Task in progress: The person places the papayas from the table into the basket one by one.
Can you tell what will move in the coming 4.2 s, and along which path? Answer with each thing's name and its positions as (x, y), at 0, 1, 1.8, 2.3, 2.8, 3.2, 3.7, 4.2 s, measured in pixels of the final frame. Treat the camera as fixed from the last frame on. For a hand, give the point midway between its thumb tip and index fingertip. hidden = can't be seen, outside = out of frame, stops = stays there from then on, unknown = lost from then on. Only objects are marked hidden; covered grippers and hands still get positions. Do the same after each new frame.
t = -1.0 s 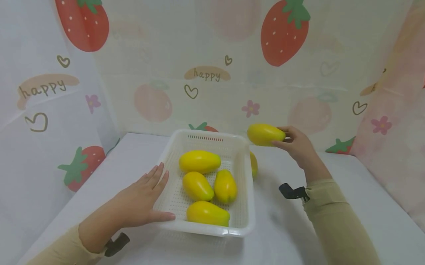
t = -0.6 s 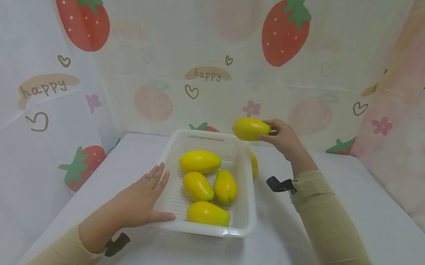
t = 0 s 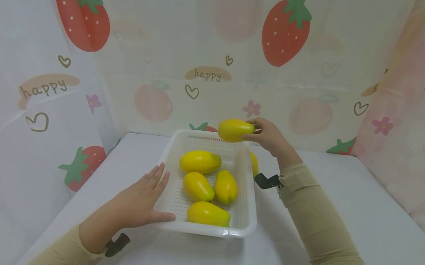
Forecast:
yellow papaya: (236, 130) (220, 168) stops
right hand: (239, 130) (238, 134) (251, 137) (254, 149) (251, 159) stops

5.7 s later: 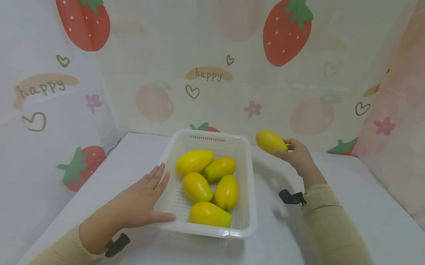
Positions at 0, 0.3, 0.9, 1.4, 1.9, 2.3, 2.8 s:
yellow papaya: (271, 142) (266, 138) (244, 135) (212, 150) (195, 163) (178, 202) (178, 202)
right hand: (271, 146) (267, 141) (246, 139) (218, 151) (203, 162) (206, 163) (217, 158)

